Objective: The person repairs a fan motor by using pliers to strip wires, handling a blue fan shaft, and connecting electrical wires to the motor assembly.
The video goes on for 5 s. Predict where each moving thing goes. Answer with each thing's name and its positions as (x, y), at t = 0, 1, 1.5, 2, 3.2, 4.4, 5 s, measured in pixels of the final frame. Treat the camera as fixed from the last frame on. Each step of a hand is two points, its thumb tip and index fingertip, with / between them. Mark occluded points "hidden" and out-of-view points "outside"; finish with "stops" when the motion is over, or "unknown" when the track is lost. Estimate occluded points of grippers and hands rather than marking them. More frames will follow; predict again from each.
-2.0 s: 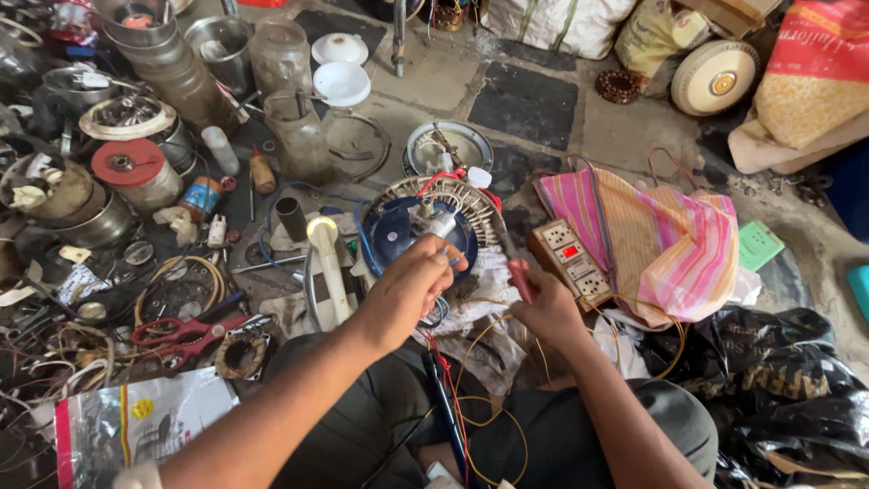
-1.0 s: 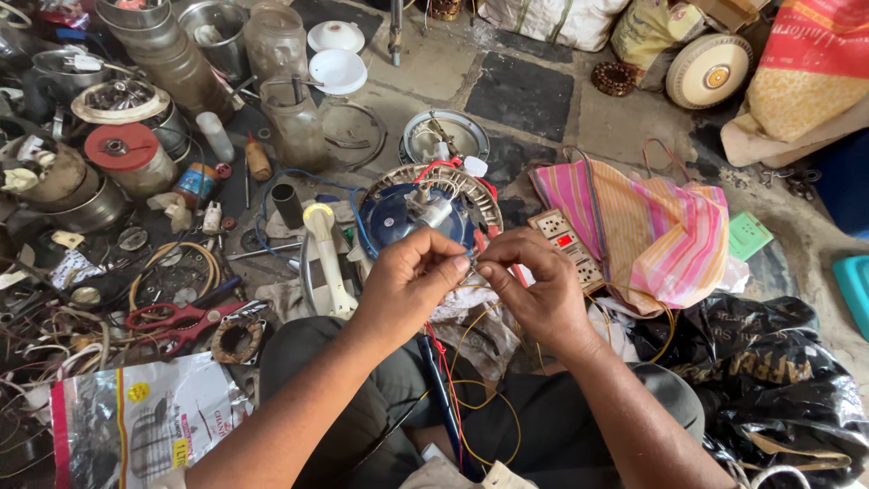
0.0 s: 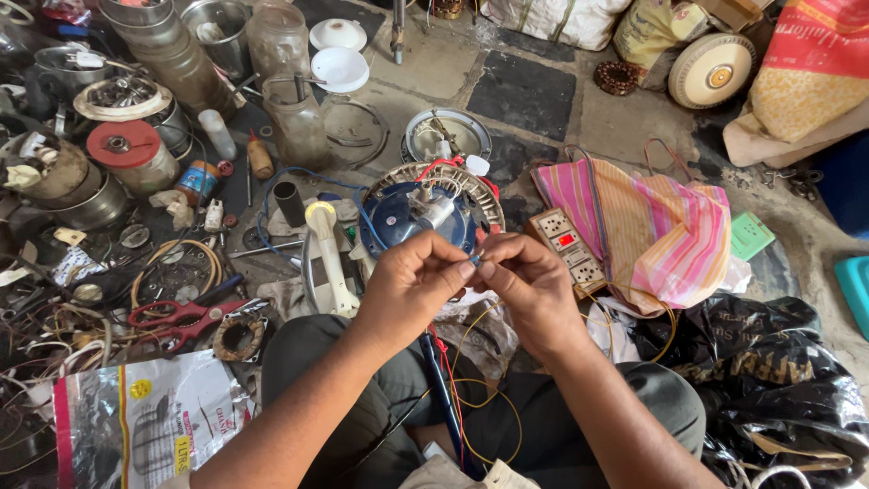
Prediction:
dark blue metal fan shaft: (441, 394) (441, 394) (441, 394) (441, 394) (441, 394) (366, 296) (324, 236)
thin blue wire: (367, 221) (362, 218) (369, 216) (365, 224) (356, 150) (463, 214) (435, 211)
left hand: (467, 267)/(465, 267) (460, 281)/(466, 269) (458, 283)/(470, 272) (476, 283)/(471, 275) (326, 149)/(325, 137) (338, 245)/(336, 218) (283, 178)/(277, 173)
right hand: (486, 270)/(485, 266) (496, 288)/(497, 277) (493, 287)/(492, 279) (488, 294)/(492, 274) (417, 194)/(417, 174) (510, 262)/(508, 243) (456, 285)/(451, 266)

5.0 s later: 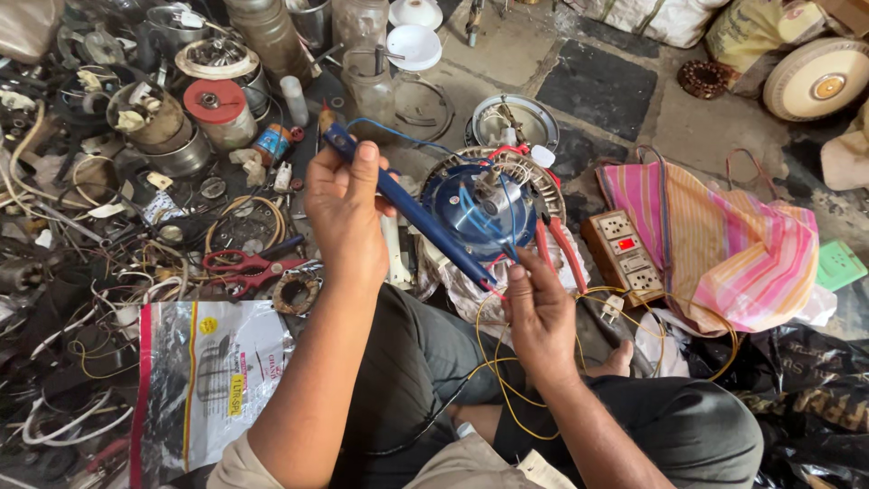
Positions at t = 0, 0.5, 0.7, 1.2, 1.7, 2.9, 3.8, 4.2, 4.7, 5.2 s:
dark blue metal fan shaft: (409, 206) (355, 214) (357, 212) (373, 226) (333, 252) (418, 19) (454, 47) (410, 28) (420, 41) (429, 57)
thin blue wire: (502, 197) (523, 219) (526, 226) (523, 231) (502, 245) (509, 166) (395, 126) (499, 161) (375, 116) (501, 212)
left hand: (368, 149)/(360, 144) (327, 166)/(322, 140) (340, 165)/(332, 137) (376, 180)/(366, 148) (348, 212)/(342, 189) (409, 83)/(455, 90) (457, 100)/(490, 111) (414, 86)/(461, 94) (429, 89)/(473, 98) (436, 97)/(482, 111)
right hand: (515, 273)/(511, 254) (538, 300)/(536, 276) (527, 309)/(526, 285) (513, 312)/(509, 295) (452, 329)/(440, 304) (500, 168)/(507, 168) (502, 163)/(503, 177) (510, 172)/(510, 183) (510, 171)/(505, 179) (514, 188)/(510, 197)

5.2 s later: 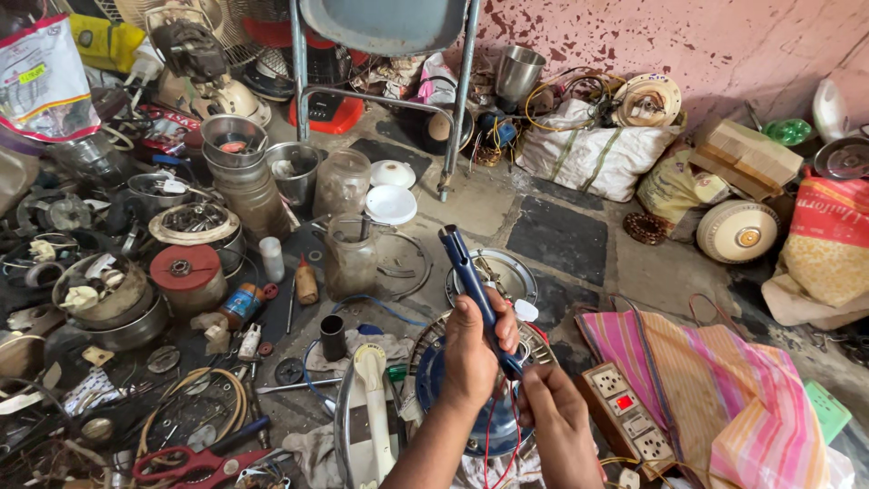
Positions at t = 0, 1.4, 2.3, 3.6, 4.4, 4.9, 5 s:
dark blue metal fan shaft: (479, 300) (471, 294) (470, 296) (487, 302) (497, 315) stops
thin blue wire: (516, 401) (510, 415) (509, 418) (525, 422) (527, 410) stops
right hand: (528, 374)/(522, 381) (511, 376)/(516, 378) (514, 374)/(516, 378) (541, 395)/(537, 372) (551, 407)/(545, 403) (555, 392)/(551, 398) (552, 391)/(549, 398)

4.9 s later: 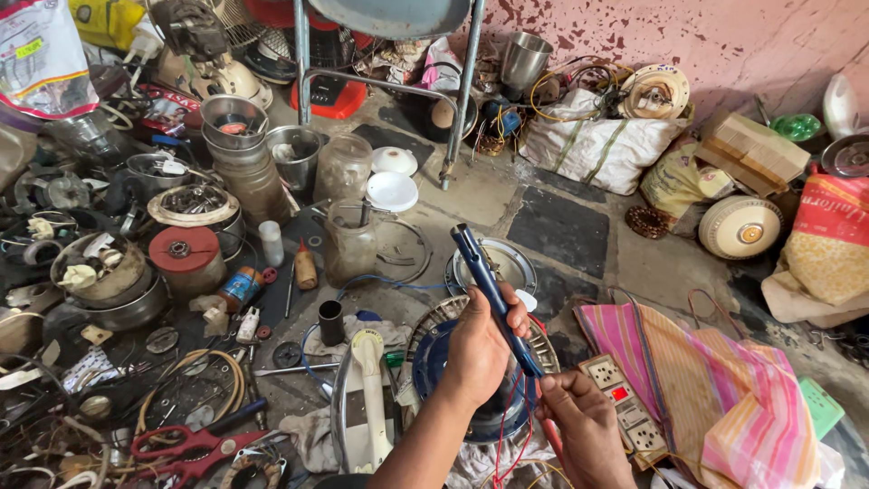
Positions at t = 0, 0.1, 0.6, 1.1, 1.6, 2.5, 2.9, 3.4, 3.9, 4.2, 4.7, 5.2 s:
dark blue metal fan shaft: (496, 299) (494, 300) (505, 303) (499, 301) (500, 302) (532, 314) (549, 311) (547, 305) (541, 303) (548, 305) (531, 305) (482, 302)
thin blue wire: (527, 394) (526, 396) (522, 395) (520, 400) (520, 401) (400, 290) (402, 289) (405, 291) (569, 289) (403, 294) (399, 295) (447, 247)
left hand: (468, 288)/(510, 300) (467, 288)/(510, 300) (481, 294)/(522, 308) (475, 290)/(515, 308) (477, 293)/(518, 308) (519, 310)/(549, 328) (536, 316)/(563, 331) (536, 308)/(559, 326) (534, 305)/(556, 325) (537, 311)/(557, 327) (519, 309)/(541, 325) (449, 284)/(488, 288)
right hand: (550, 382)/(547, 389) (548, 381)/(544, 388) (537, 372)/(534, 376) (543, 378)/(538, 378) (537, 372)/(534, 372) (551, 238)/(552, 248) (553, 246)/(571, 260) (568, 244)/(579, 255) (586, 303)/(595, 309) (578, 283)/(583, 279) (539, 308)/(546, 302) (566, 379)/(563, 356)

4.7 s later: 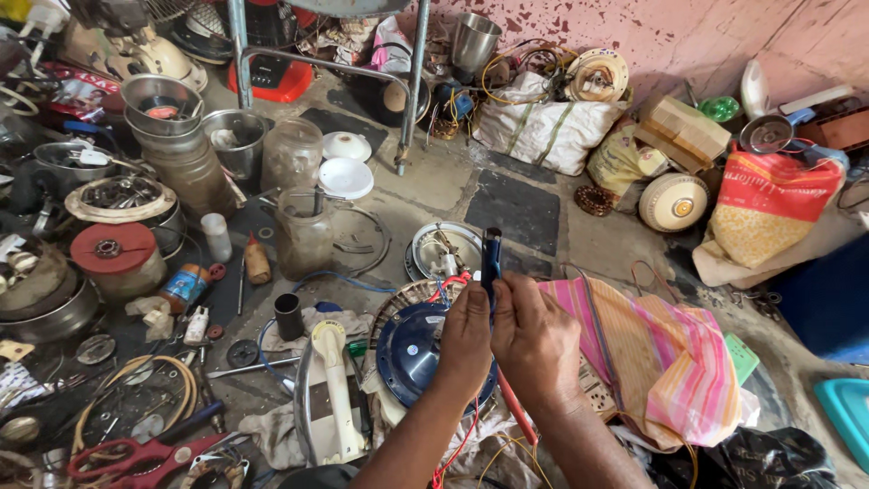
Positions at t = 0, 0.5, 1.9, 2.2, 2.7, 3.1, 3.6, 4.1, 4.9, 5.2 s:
dark blue metal fan shaft: (489, 283) (441, 283) (413, 331) (418, 376) (402, 391) (394, 412) (431, 389) (449, 360) (424, 379) (438, 377)
thin blue wire: (356, 280) (404, 229) (328, 241) (409, 265) (392, 278) (406, 275) (437, 302) (433, 302) (432, 284) (440, 303)
left hand: (477, 288)/(500, 302) (408, 266)/(447, 268) (338, 251)/(338, 253) (396, 272)/(391, 268) (375, 280)/(371, 274) (395, 282)/(395, 273) (438, 314)/(434, 288) (427, 308)/(416, 304) (414, 288)/(403, 286) (434, 306)/(430, 288)
right hand: (497, 284)/(503, 278) (524, 351)/(521, 330) (487, 368)/(484, 357) (490, 413)/(480, 405) (471, 432)/(460, 418) (447, 440)/(435, 425) (450, 301)/(445, 300) (474, 342)/(468, 330) (482, 426)/(465, 410) (470, 354)/(452, 321)

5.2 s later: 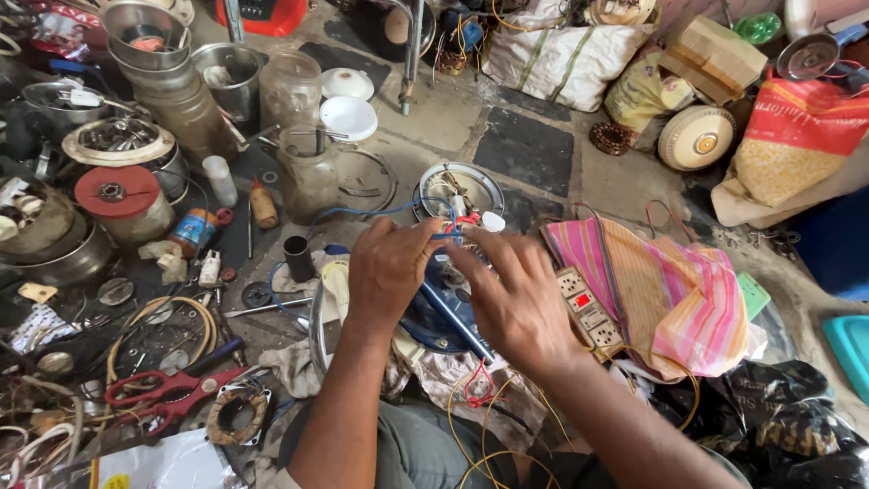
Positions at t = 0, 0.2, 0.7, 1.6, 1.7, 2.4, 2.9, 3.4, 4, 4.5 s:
dark blue metal fan shaft: (445, 310) (452, 315) (455, 304) (458, 304) (459, 306) (477, 305) (457, 291) (470, 299) (483, 311) (489, 330)
thin blue wire: (447, 236) (443, 238) (462, 238) (458, 241) (459, 241) (467, 243) (464, 251) (469, 247) (475, 251) (475, 260)
left hand: (441, 241)/(436, 223) (444, 243)/(437, 224) (436, 240)/(431, 232) (447, 246)/(443, 235) (452, 250)/(449, 234) (465, 250)/(452, 246) (453, 242)/(439, 232) (462, 251)/(462, 241) (467, 255)/(472, 249) (468, 260)/(473, 263)
right hand: (477, 286)/(459, 253) (470, 242)/(454, 219) (501, 247)/(488, 234) (480, 258)/(483, 245) (474, 257)/(475, 247) (477, 250)/(476, 254) (460, 268)/(464, 262) (473, 257)/(470, 250) (484, 250)/(480, 240) (484, 257)/(479, 251)

